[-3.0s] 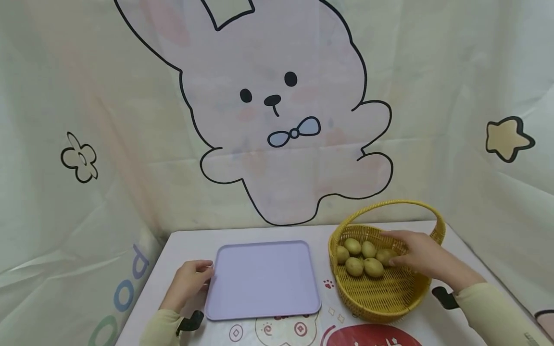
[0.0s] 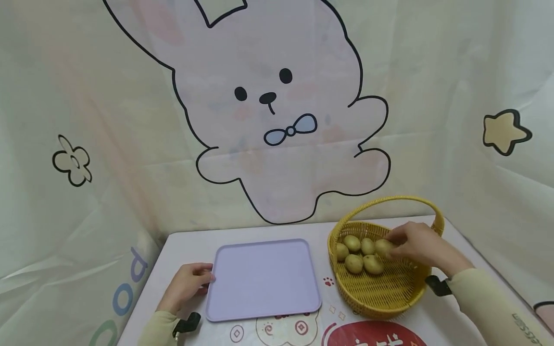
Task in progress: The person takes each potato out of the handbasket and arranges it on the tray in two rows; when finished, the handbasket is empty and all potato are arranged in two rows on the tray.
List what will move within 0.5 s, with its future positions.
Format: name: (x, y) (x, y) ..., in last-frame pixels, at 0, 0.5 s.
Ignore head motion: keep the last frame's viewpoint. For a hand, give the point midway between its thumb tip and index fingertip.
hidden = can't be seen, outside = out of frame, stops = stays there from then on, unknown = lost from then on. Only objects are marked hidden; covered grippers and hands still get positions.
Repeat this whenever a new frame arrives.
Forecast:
small yellow potato: (385, 250) (361, 273)
right hand: (391, 252) (366, 274)

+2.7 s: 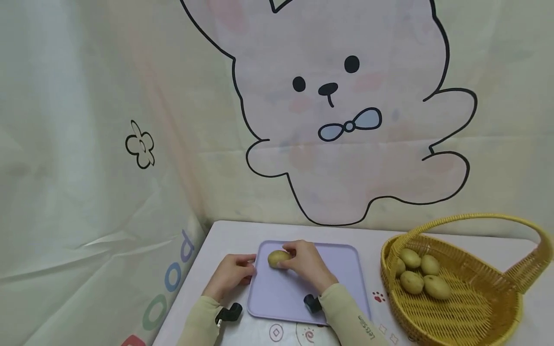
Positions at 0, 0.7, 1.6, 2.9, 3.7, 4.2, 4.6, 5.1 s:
small yellow potato: (437, 287) (437, 287) (437, 287) (437, 287) (423, 289) (351, 293) (320, 272) (311, 263)
right hand: (283, 258) (358, 301) (443, 279) (442, 286) (428, 294) (355, 296) (323, 274) (313, 264)

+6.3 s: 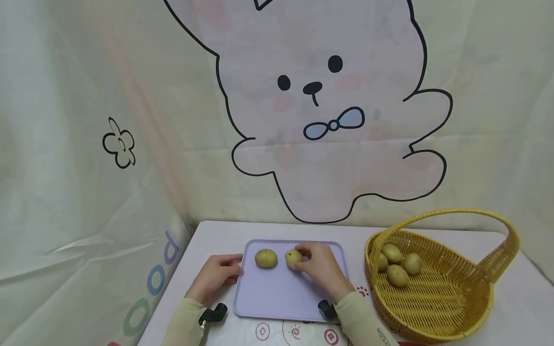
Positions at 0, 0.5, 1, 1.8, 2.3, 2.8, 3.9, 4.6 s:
small yellow potato: (412, 263) (412, 263) (412, 263) (412, 263) (412, 263) (412, 264) (416, 266) (410, 281)
right hand: (297, 260) (298, 259) (298, 260) (339, 299) (416, 278) (420, 260) (417, 265) (412, 284)

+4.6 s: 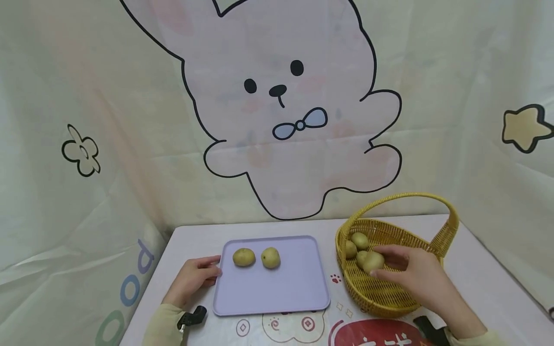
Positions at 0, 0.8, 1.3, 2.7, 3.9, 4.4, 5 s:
small yellow potato: (373, 262) (296, 266) (292, 250) (297, 254) stops
right hand: (375, 265) (298, 264) (294, 248) (301, 250) (376, 252) (372, 237) (366, 240)

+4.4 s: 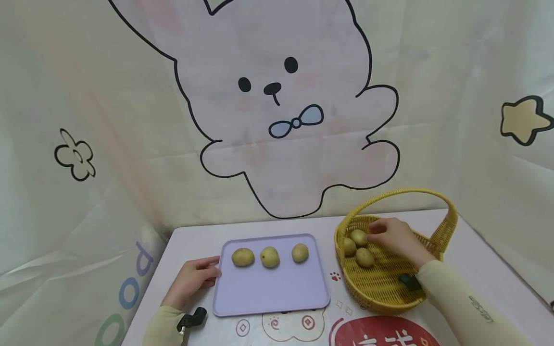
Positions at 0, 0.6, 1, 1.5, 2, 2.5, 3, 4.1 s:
small yellow potato: (359, 237) (359, 237) (358, 237) (363, 237) (373, 246) (353, 275) (299, 276) (240, 289)
right hand: (372, 234) (365, 237) (364, 237) (367, 236) (377, 245) (354, 276) (301, 277) (240, 290)

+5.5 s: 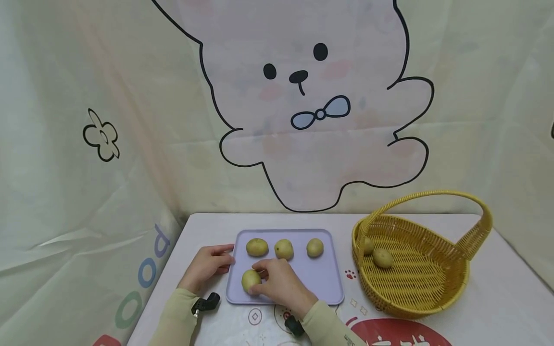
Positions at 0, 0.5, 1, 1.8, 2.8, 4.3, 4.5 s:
small yellow potato: (383, 258) (383, 258) (383, 258) (383, 259) (383, 258) (325, 277) (309, 275)
right hand: (253, 283) (285, 285) (368, 281) (389, 252) (387, 258) (328, 279) (311, 277)

